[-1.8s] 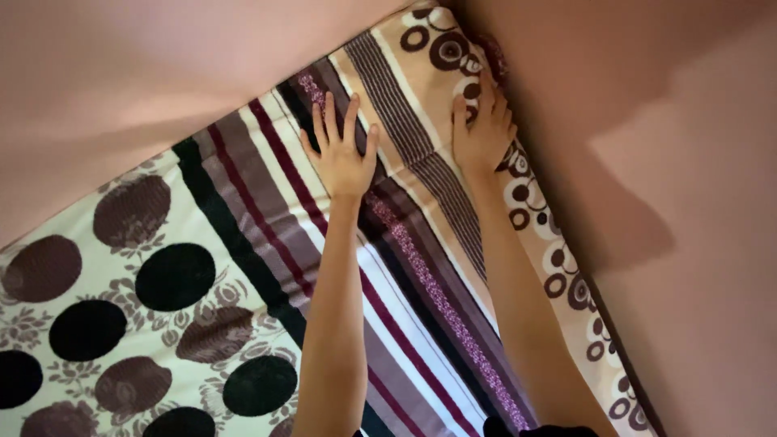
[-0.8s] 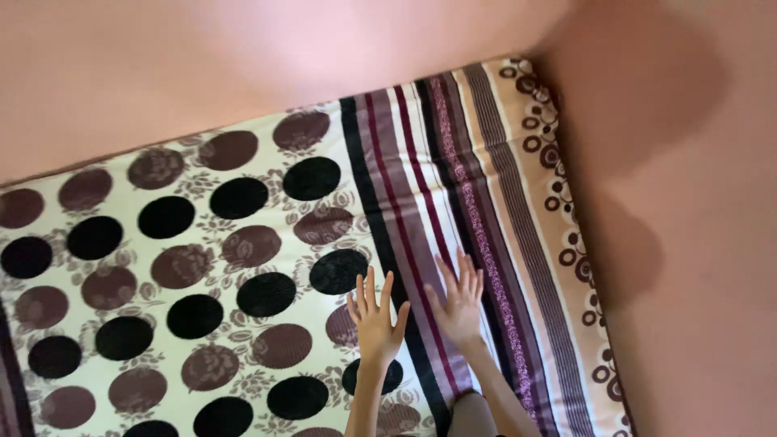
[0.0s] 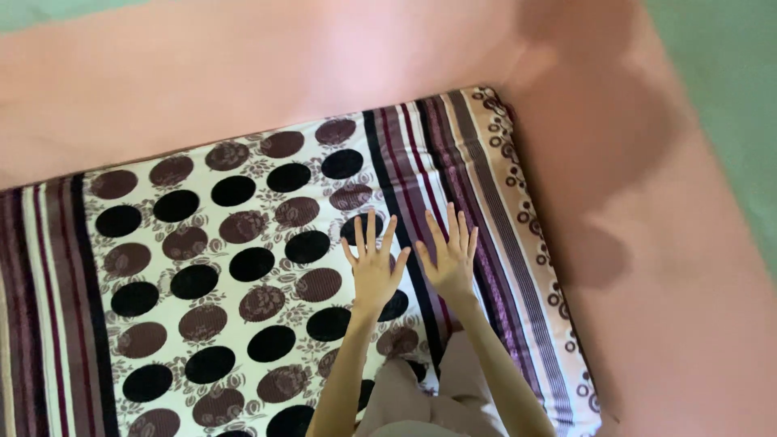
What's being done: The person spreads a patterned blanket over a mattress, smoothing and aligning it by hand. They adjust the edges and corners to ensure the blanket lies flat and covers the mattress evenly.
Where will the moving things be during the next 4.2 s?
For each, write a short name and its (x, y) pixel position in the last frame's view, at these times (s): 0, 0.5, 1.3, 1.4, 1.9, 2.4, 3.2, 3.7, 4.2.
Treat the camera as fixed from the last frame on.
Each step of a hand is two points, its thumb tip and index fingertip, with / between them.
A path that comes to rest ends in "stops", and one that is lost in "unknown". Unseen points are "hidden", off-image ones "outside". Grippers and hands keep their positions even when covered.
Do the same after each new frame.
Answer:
left hand: (410, 250)/(396, 219) (395, 252)/(383, 221) (462, 315)/(462, 289) (473, 339)/(473, 315) outside/(515, 422) outside outside outside (542, 430)/(545, 404)
right hand: (416, 245)/(427, 214) (402, 247)/(410, 215) (463, 312)/(475, 286) (476, 336)/(489, 311) outside/(549, 422) outside outside outside outside/(588, 428)

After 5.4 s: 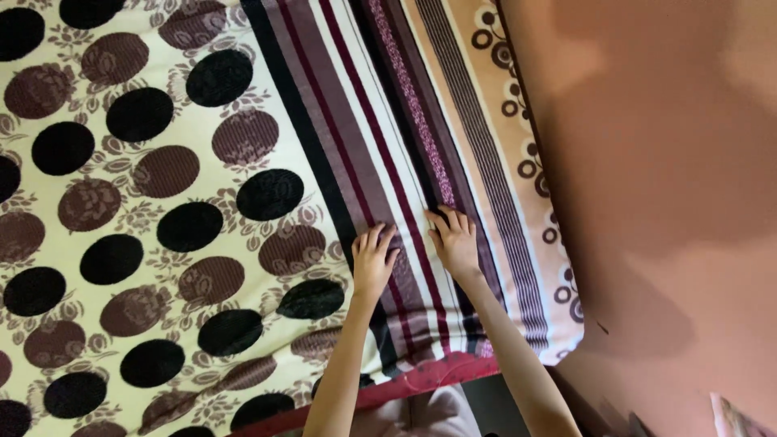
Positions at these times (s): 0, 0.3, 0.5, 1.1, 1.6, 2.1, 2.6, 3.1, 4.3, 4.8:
patterned blanket with dots and stripes: (255, 194) (272, 189) (270, 194) (265, 209) (300, 196) (319, 176) (323, 177) (325, 178) (371, 202) (387, 222)
left hand: (398, 251)/(395, 230) (397, 242)/(396, 243) (395, 247)/(396, 247) (395, 268)/(394, 267) (432, 271)/(419, 248) (466, 261)/(469, 253) (472, 272)/(473, 264) (470, 274)/(471, 267) (498, 325)/(502, 309) (512, 337)/(511, 335)
right hand: (430, 234)/(426, 215) (427, 228)/(428, 224) (429, 231)/(432, 229) (422, 255)/(423, 250) (487, 241)/(491, 233) (551, 236)/(557, 232) (564, 268)/(570, 266) (566, 273)/(570, 270) (572, 318)/(575, 321) (586, 349)/(585, 352)

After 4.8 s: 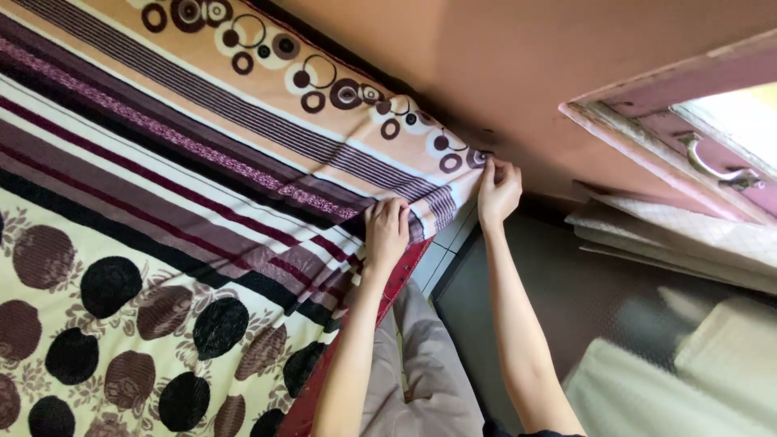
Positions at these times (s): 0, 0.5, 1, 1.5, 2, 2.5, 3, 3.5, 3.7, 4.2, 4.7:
patterned blanket with dots and stripes: (188, 212) (200, 220) (196, 228) (206, 212) (216, 210) (214, 220) (198, 235) (188, 249) (187, 258) (187, 274) (184, 301)
left hand: (407, 209)/(405, 208) (418, 220)/(416, 220) (428, 238)/(417, 226) (425, 231)/(412, 214) (430, 227)/(413, 206) (432, 228)/(415, 205) (407, 280)/(391, 262) (387, 294)/(384, 288) (398, 303)/(398, 293) (407, 328)/(403, 315) (369, 336)/(367, 328)
right hand: (488, 161)/(491, 163) (491, 170)/(492, 172) (483, 177)/(480, 177) (477, 150)/(476, 153) (485, 151)/(477, 156) (486, 162)/(480, 165) (451, 226)/(435, 226) (471, 242)/(461, 244) (453, 252)/(432, 257) (431, 268)/(416, 272) (424, 289)/(423, 290)

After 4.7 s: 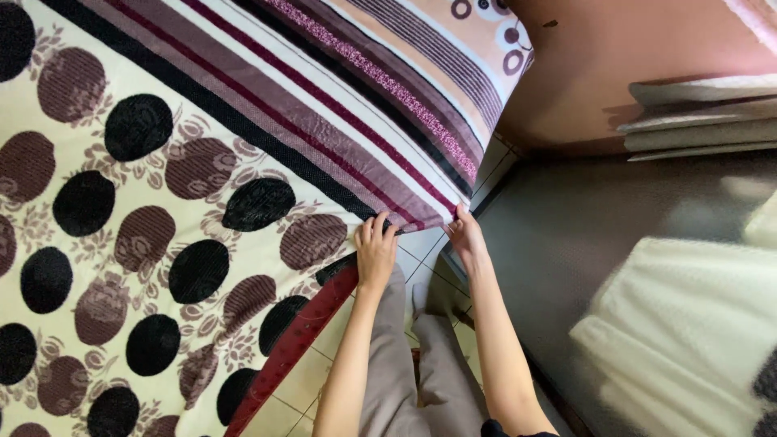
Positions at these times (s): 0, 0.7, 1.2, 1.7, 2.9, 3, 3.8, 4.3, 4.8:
patterned blanket with dots and stripes: (212, 164) (202, 246) (180, 272) (186, 269) (223, 139) (226, 138) (205, 190) (186, 266) (179, 312)
left hand: (397, 237)/(397, 226) (392, 262)/(375, 255) (326, 280)/(335, 278) (350, 300)/(344, 301) (400, 216)/(394, 219) (402, 216)/(395, 218) (393, 252)/(390, 248) (308, 319)/(300, 319) (282, 317)/(300, 303)
right hand: (458, 200)/(455, 205) (427, 217)/(420, 220) (401, 242)/(397, 245) (417, 242)/(409, 241) (476, 178)/(475, 185) (476, 179)/(475, 185) (426, 218)/(425, 222) (388, 267)/(383, 267) (369, 294)/(365, 294)

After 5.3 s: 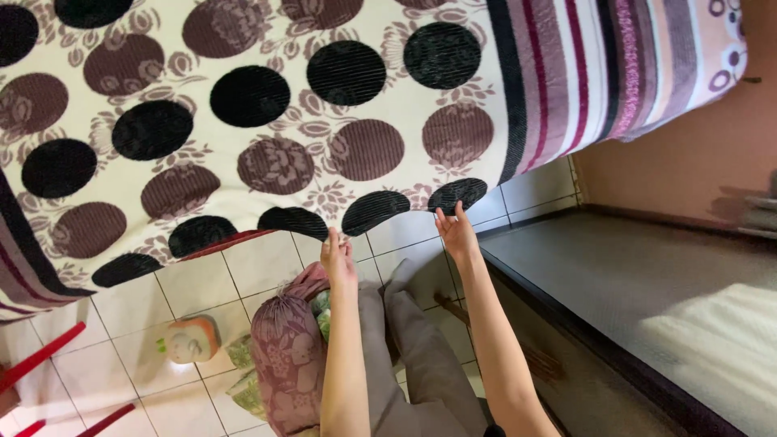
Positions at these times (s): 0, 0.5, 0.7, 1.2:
patterned blanket with dots and stripes: (297, 115) (283, 128) (276, 129) (267, 147)
left hand: (332, 227)/(335, 232) (303, 219)/(307, 222) (287, 222)/(297, 230) (267, 251)/(266, 253)
right hand: (457, 202)/(450, 208) (387, 220)/(386, 217) (349, 222)/(349, 220) (333, 231)/(331, 236)

